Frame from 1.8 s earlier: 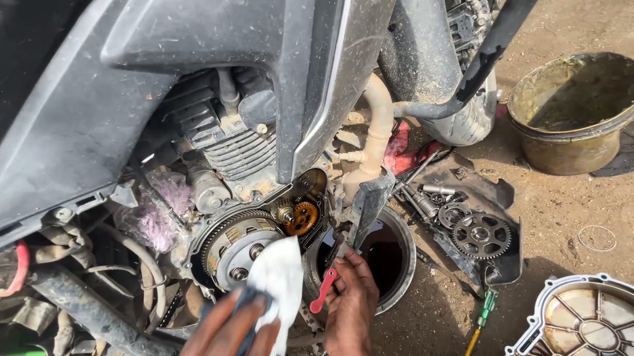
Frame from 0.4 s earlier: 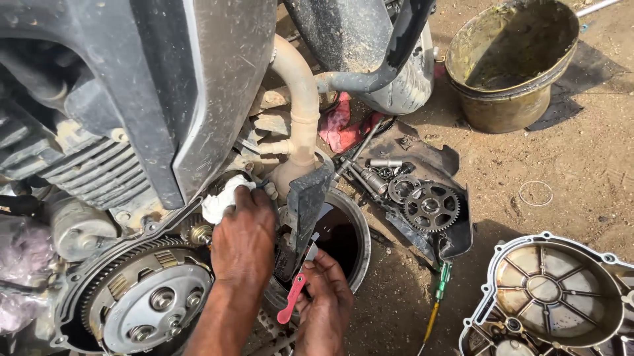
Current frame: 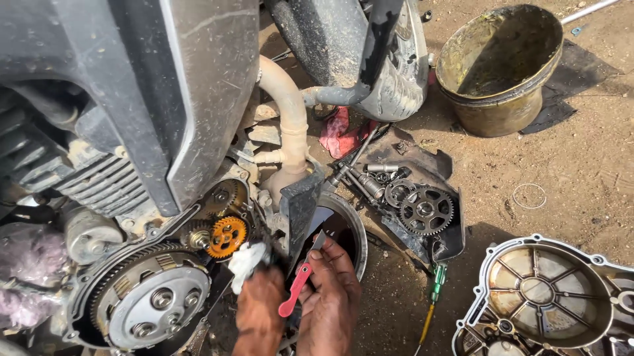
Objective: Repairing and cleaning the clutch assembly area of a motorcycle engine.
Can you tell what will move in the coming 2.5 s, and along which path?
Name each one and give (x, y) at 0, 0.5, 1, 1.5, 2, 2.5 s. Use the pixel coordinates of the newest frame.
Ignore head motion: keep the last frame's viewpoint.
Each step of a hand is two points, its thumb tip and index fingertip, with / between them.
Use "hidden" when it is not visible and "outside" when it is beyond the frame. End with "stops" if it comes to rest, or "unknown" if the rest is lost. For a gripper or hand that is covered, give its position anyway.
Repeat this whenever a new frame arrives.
white and dark cleaning rag: (250, 262) (235, 231) (227, 306) (242, 256) (242, 281) (248, 261)
red-handled scraper blade: (301, 277) (307, 275) (312, 273) stops
left hand: (271, 278)/(271, 276) (247, 252)/(256, 206) (244, 311)/(242, 285) (244, 289)/(255, 243) (213, 335)/(222, 310) (243, 303)/(250, 273)
right hand: (316, 254)/(318, 243) (321, 251)/(323, 241) (326, 246)/(327, 236) (325, 246)/(324, 234) (323, 249)/(324, 235) (329, 249)/(329, 238)

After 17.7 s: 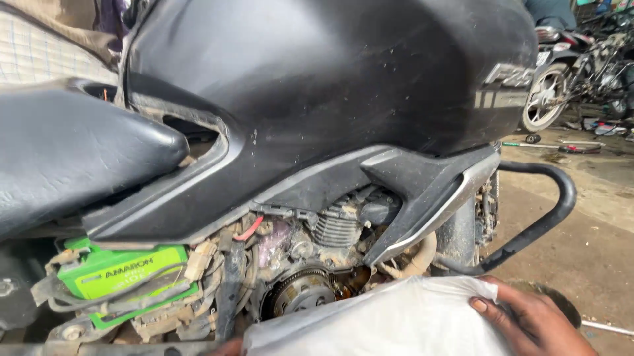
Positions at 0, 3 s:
translucent plastic bag with cardboard sheet: (386, 324) (412, 295)
left hand: (239, 345)/(246, 335) (285, 332)/(278, 319)

